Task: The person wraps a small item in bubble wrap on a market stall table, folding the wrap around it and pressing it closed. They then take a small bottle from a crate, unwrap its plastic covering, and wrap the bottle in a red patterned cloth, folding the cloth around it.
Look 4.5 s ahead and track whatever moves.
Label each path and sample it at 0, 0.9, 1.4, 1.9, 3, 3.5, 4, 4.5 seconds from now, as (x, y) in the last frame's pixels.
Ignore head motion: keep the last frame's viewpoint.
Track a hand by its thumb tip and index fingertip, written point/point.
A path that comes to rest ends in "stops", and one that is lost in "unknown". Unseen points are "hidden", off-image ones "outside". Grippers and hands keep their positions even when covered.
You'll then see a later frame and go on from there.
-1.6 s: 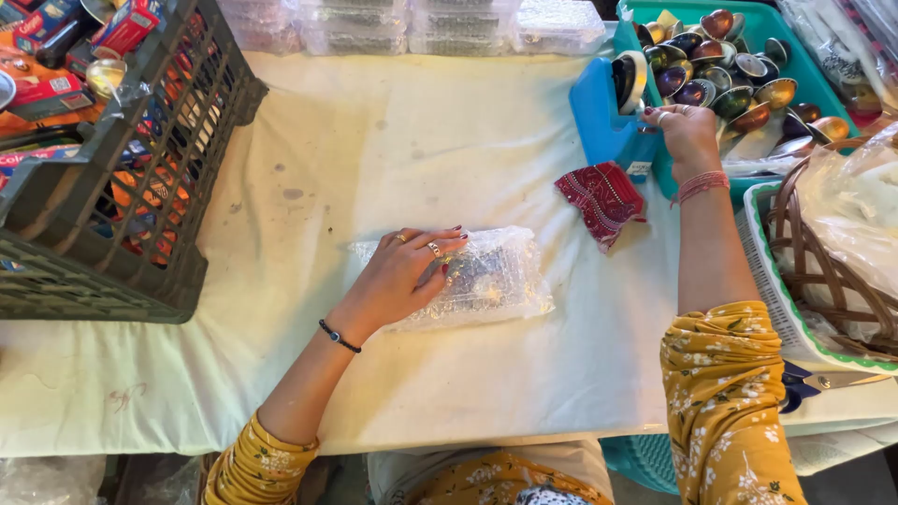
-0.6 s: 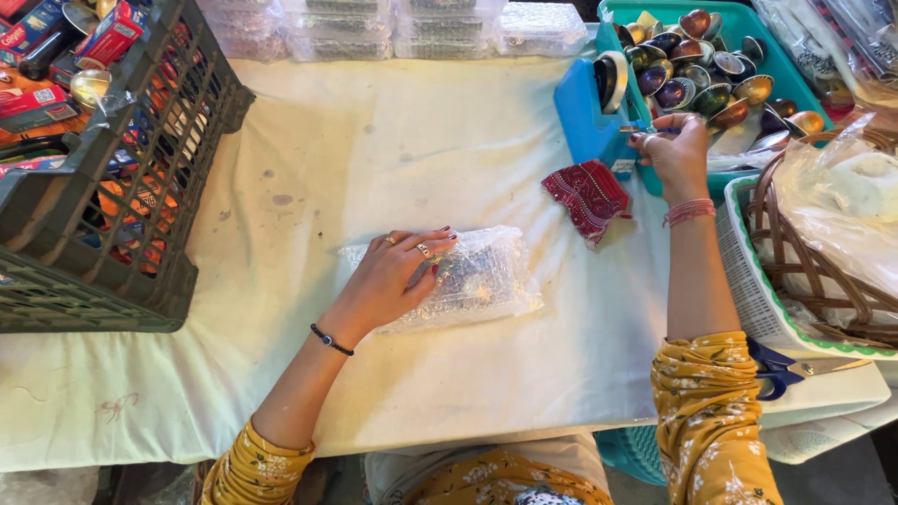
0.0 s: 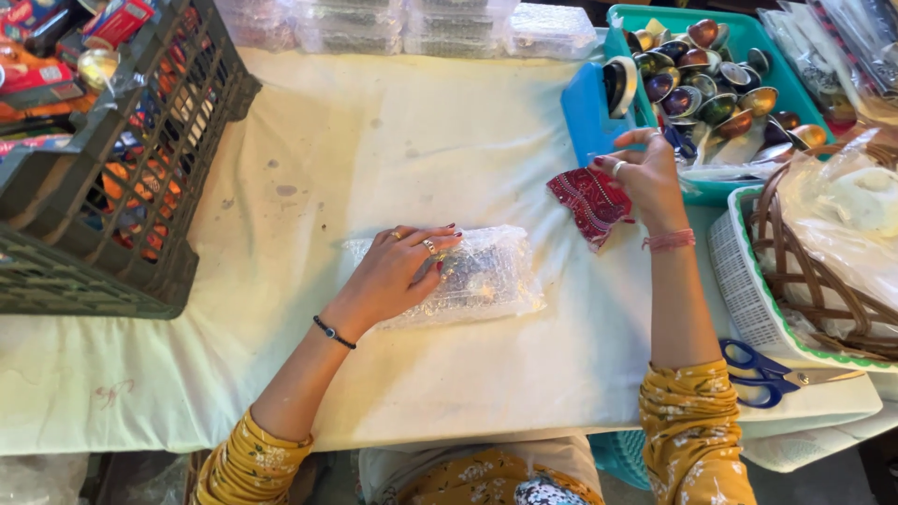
strip of clear tape: (600, 157) (456, 226) (469, 219) (465, 220) (463, 226) (466, 232) hidden hidden
left hand: (436, 271)/(456, 241) (437, 266)/(444, 221) (439, 267)/(445, 239) (439, 254)/(437, 245) (439, 247)/(453, 225) (434, 250)/(456, 238) (430, 247)/(443, 230) (430, 231)/(436, 231)
right hand: (609, 161)/(625, 140) (460, 236)/(466, 210) (485, 210)/(482, 189) (478, 215)/(483, 198) (474, 219)/(468, 205) (485, 227)/(472, 204) (460, 252)/(457, 197) (460, 252)/(452, 199)

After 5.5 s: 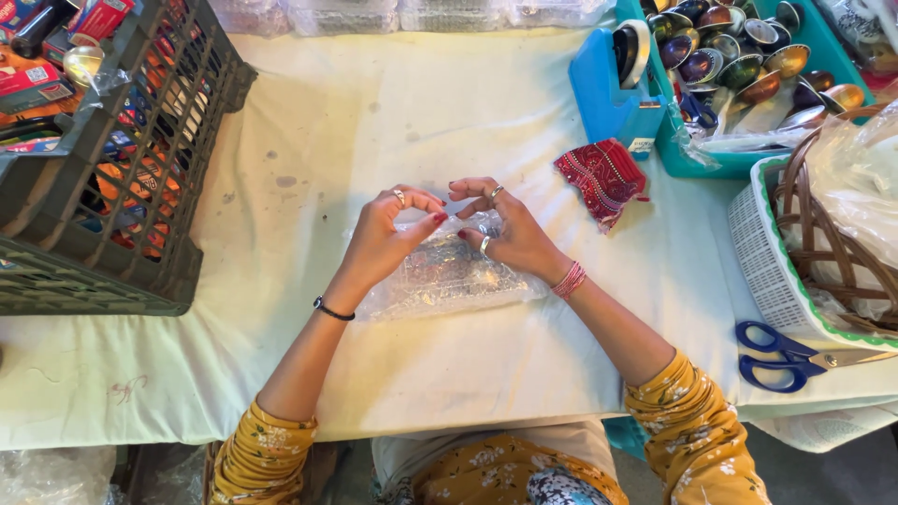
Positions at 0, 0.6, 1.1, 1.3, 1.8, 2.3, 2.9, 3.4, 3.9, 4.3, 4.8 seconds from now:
bubble-wrapped clear box: (448, 271) (449, 273) (449, 272) (450, 269) (488, 281) (501, 251) (501, 228) (497, 239) stops
left hand: (441, 219)/(436, 217) (447, 225)/(439, 212) (445, 237)/(442, 219) (442, 239)/(425, 232) (452, 244)/(454, 256) (493, 229)/(461, 194) (490, 217)/(482, 182) (472, 209)/(469, 211) (441, 206)/(427, 194) (450, 237)/(467, 203) (457, 199)/(459, 199)
right hand: (465, 237)/(454, 186) (462, 239)/(454, 189) (464, 237)/(455, 187) (462, 233)/(463, 182) (469, 236)/(506, 179) (503, 212)/(527, 164) (539, 202)/(545, 160) (526, 218)/(538, 178) (536, 218)/(544, 180) (538, 219)/(544, 180) (529, 228)/(537, 184)

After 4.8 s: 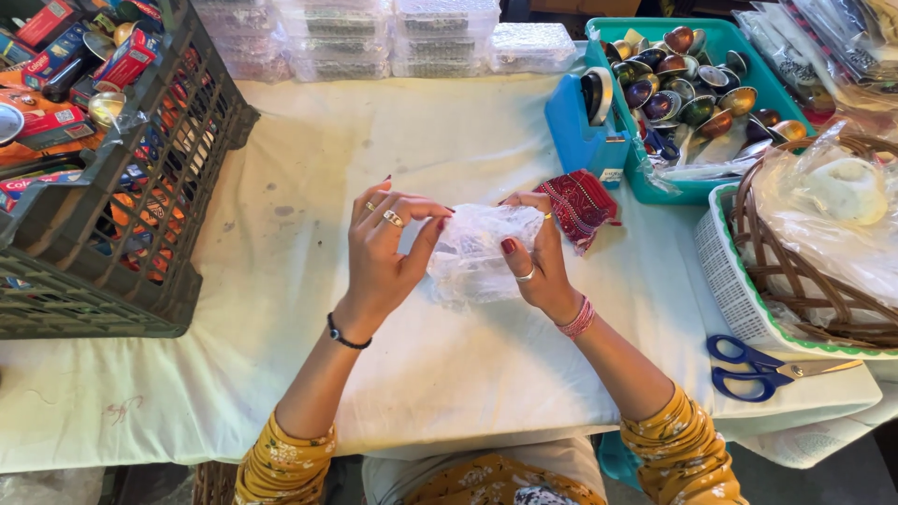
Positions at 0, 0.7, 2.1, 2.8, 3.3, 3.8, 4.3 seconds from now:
left hand: (438, 216)/(440, 215) (431, 206)/(436, 208) (491, 254)/(470, 202) (455, 227)/(461, 192) (453, 233)/(436, 227) (484, 251)/(479, 222) (473, 236)/(479, 210)
right hand: (505, 242)/(512, 204) (513, 241)/(511, 211) (523, 222)/(512, 198) (508, 240)/(509, 221) (511, 229)/(512, 210) (515, 227)/(515, 206) (507, 228)/(511, 211)

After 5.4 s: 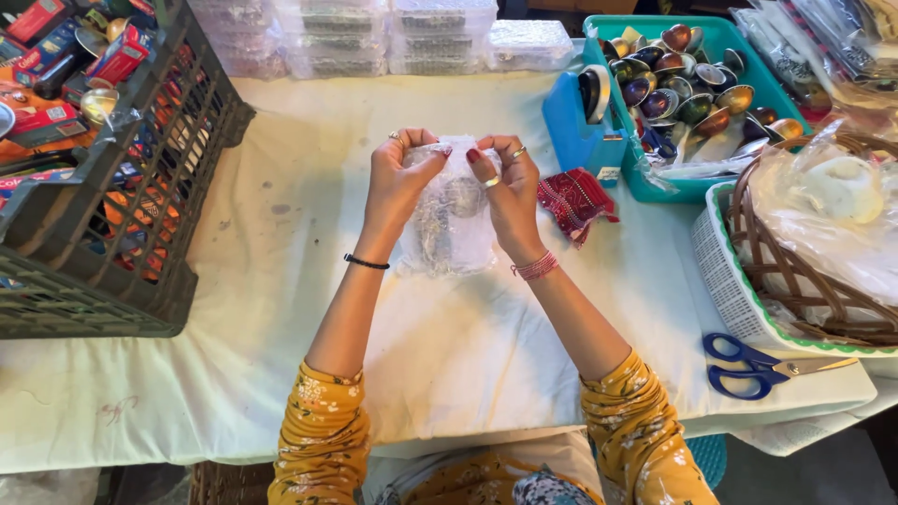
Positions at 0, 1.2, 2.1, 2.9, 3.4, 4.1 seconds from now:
bubble-wrapped clear box: (449, 208) (447, 219) (446, 222) (449, 227) stops
left hand: (444, 152)/(436, 145) (439, 177)/(447, 172) (434, 179)/(457, 162) (440, 195)/(446, 164) (435, 188)/(447, 176) (433, 201)/(449, 171)
right hand: (473, 155)/(478, 149) (467, 175)/(468, 162) (459, 200)/(461, 175) (467, 204)/(463, 174) (467, 189)/(466, 179) (467, 196)/(465, 177)

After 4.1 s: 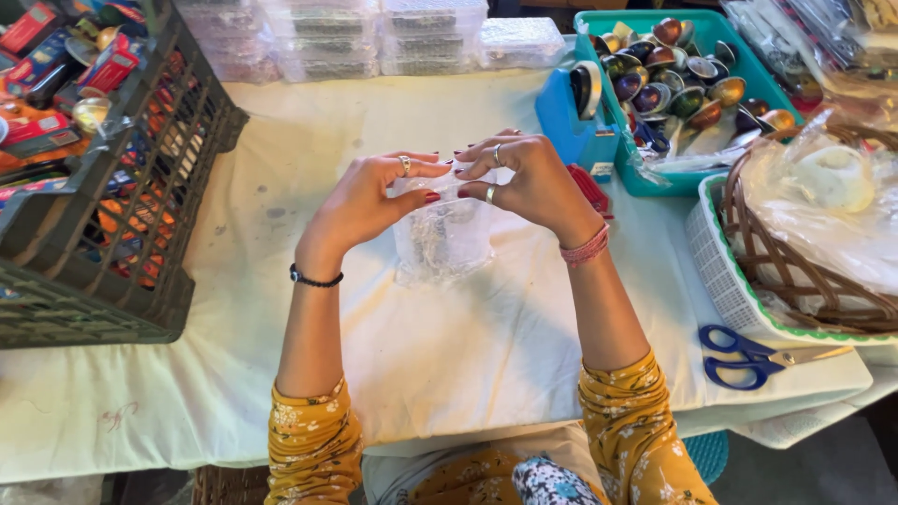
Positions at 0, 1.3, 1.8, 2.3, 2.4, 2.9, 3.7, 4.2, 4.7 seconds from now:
bubble-wrapped clear box: (443, 227) (451, 225) (450, 223) (449, 226) (450, 229) (445, 231) (439, 232) (439, 234) (441, 204)
strip of clear tape: hidden (612, 107) (606, 130) (600, 124) (580, 134) (463, 190) (463, 194) (455, 194) hidden
left hand: (428, 198)/(443, 168) (447, 214)/(462, 187) (444, 213)/(459, 183) (446, 215)/(457, 186) (448, 217)/(459, 188) (448, 218)/(449, 190) (447, 224)/(445, 198) (444, 220)/(439, 194) (443, 194)/(422, 156)
right hand: (462, 193)/(459, 174) (618, 106)/(615, 107) (618, 136)/(634, 128) (610, 113)/(631, 98) (576, 120)/(597, 106) (469, 191)/(488, 176) (471, 195)/(497, 184) (460, 195)/(499, 195) (493, 186)/(514, 174)

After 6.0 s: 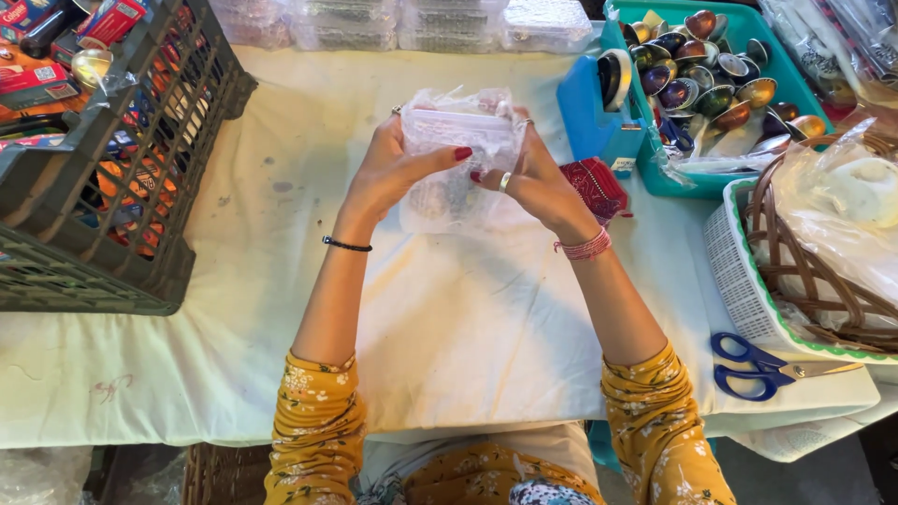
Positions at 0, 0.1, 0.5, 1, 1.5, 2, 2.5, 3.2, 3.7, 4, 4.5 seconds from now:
bubble-wrapped clear box: (457, 161) (459, 166) (454, 172) (451, 179) (451, 181) (448, 187) stops
left hand: (462, 155)/(455, 123) (461, 158)/(456, 128) (456, 137)/(441, 125) (462, 142)/(443, 129) (465, 146)/(435, 128) (462, 151)/(441, 132) (457, 157)/(424, 113) (443, 169)/(443, 143) (439, 159)/(447, 145) (412, 145)/(421, 157) (403, 149)/(415, 131)
right hand: (480, 184)/(490, 106) (473, 186)/(473, 120) (511, 155)/(479, 118) (492, 147)/(484, 133) (486, 140)/(485, 119) (486, 161)/(502, 149) (479, 165)/(468, 151) (473, 179)/(469, 173) (457, 195)/(464, 162) stops

